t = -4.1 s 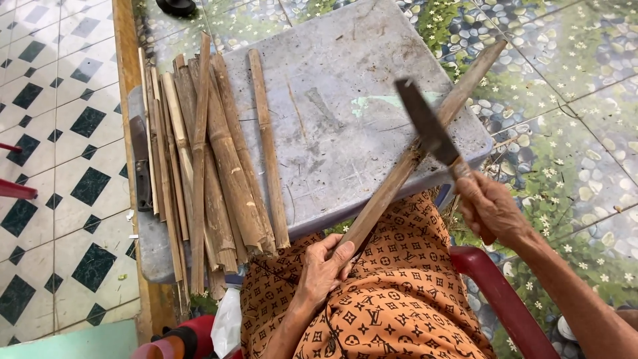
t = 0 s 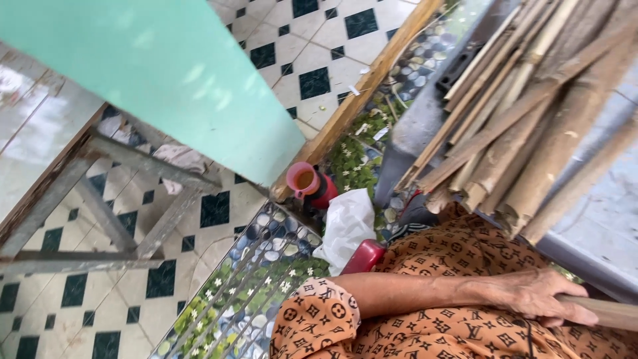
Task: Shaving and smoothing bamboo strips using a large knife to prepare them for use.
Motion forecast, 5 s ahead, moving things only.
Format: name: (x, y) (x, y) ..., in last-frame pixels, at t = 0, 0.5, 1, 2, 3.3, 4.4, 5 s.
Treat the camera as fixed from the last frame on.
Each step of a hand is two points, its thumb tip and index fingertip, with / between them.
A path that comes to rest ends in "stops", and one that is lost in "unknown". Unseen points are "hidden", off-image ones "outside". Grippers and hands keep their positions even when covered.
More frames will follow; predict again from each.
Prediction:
long bamboo strip with slanted tip: (608, 313) outside outside outside outside outside outside
left hand: (590, 318)/(582, 322) (592, 319)/(589, 315) (613, 336)/(604, 336) (635, 333)/outside (608, 319)/(628, 310) (628, 329)/outside (613, 326)/(616, 303)

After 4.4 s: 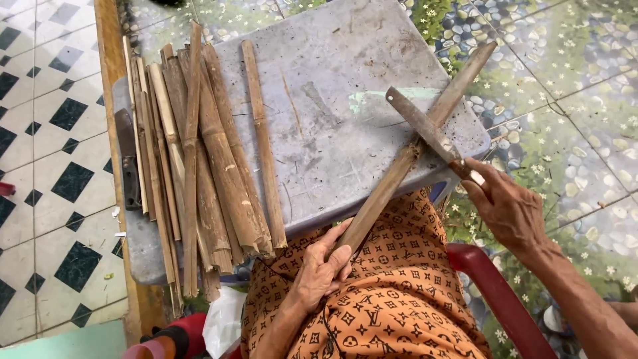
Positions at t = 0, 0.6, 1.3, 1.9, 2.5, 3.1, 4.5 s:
large knife with wooden handle: (443, 151) (482, 140) (487, 154) (465, 172) (463, 159) (413, 182) (419, 172)
long bamboo strip with slanted tip: (413, 151) (423, 153) (430, 153) (427, 155) (425, 155) (425, 154) (428, 149)
left hand: (349, 251)/(350, 222) (351, 251)/(346, 232) (343, 251)/(339, 227) (344, 251)/(340, 227) (353, 254)/(359, 245) stops
right hand: (462, 197)/(460, 173) (500, 169)/(488, 162) (516, 177)/(490, 182) (496, 195)/(473, 200) (491, 194)/(485, 178) (454, 220)/(451, 187) (456, 208)/(454, 194)

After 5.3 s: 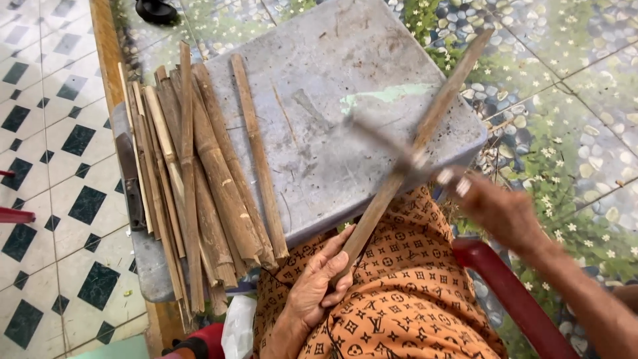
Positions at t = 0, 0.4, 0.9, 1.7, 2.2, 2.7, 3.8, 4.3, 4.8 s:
large knife with wooden handle: (419, 165) (451, 133) (439, 155) (438, 158) (437, 158) (476, 135) (481, 130) (453, 139) (457, 141)
right hand: (459, 194)/(452, 173) (479, 174)/(476, 155) (468, 184)/(456, 190) (464, 183)/(449, 195) (474, 175)/(458, 190) (477, 179)/(472, 196) (492, 164)/(481, 173) (479, 173)/(475, 185) (479, 177)/(470, 187)

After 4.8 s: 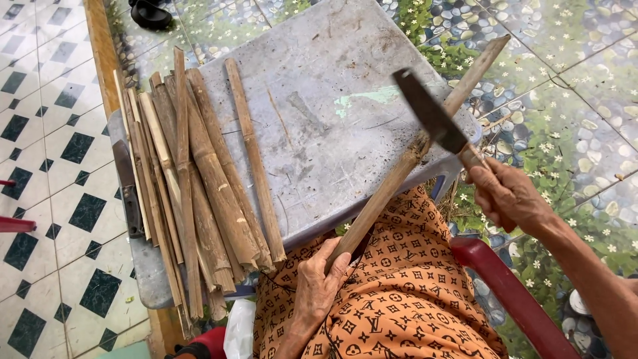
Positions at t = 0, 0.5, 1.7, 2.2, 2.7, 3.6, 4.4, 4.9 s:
large knife with wooden handle: (454, 142) (488, 124) (488, 128) (456, 146) (438, 156) (433, 163) (433, 152) (427, 154)
left hand: (347, 255)/(340, 236) (342, 255)/(334, 233) (341, 255)/(335, 232) (351, 264)/(335, 229) (349, 262)/(330, 230) (348, 259)/(334, 228) (351, 262)/(334, 229) (355, 265)/(337, 232)
right hand: (476, 177)/(468, 186) (511, 154)/(498, 169) (504, 160)/(493, 175) (481, 181)/(475, 178) (466, 190)/(463, 179) (458, 186)/(445, 155) (461, 188)/(456, 151) (452, 194)/(449, 156)

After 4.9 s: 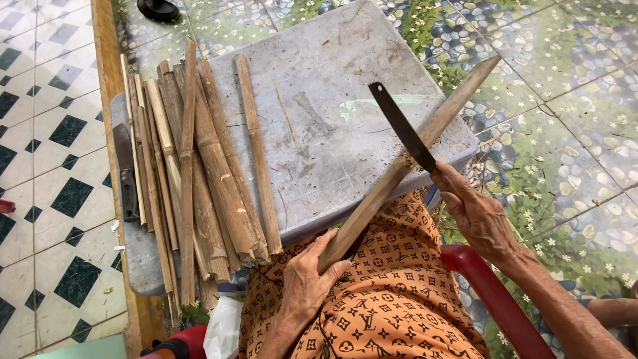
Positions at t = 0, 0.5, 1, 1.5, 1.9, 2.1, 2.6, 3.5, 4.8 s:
large knife with wooden handle: (425, 160) (393, 200) (421, 160) (418, 164) (461, 139) (451, 146) (465, 133) (449, 150) (450, 150)
long bamboo strip with slanted tip: (407, 161) (406, 161) (407, 158) (407, 159) (409, 157) (405, 162) (404, 159) (411, 161) (394, 163)
left hand: (350, 262)/(333, 229) (345, 257)/(351, 251) (345, 257)/(353, 253) (344, 259)/(351, 252) (343, 256)/(349, 249) (339, 258)/(346, 251) (333, 257)/(329, 240) (325, 254)/(321, 232) (349, 263)/(328, 226)
right hand: (446, 199)/(446, 163) (432, 228)/(433, 208) (447, 201)/(455, 200) (448, 202)/(459, 200) (468, 175)/(466, 175) (471, 180)/(462, 177) (488, 173)/(487, 170) (475, 176)/(448, 178) (465, 174)/(455, 166)

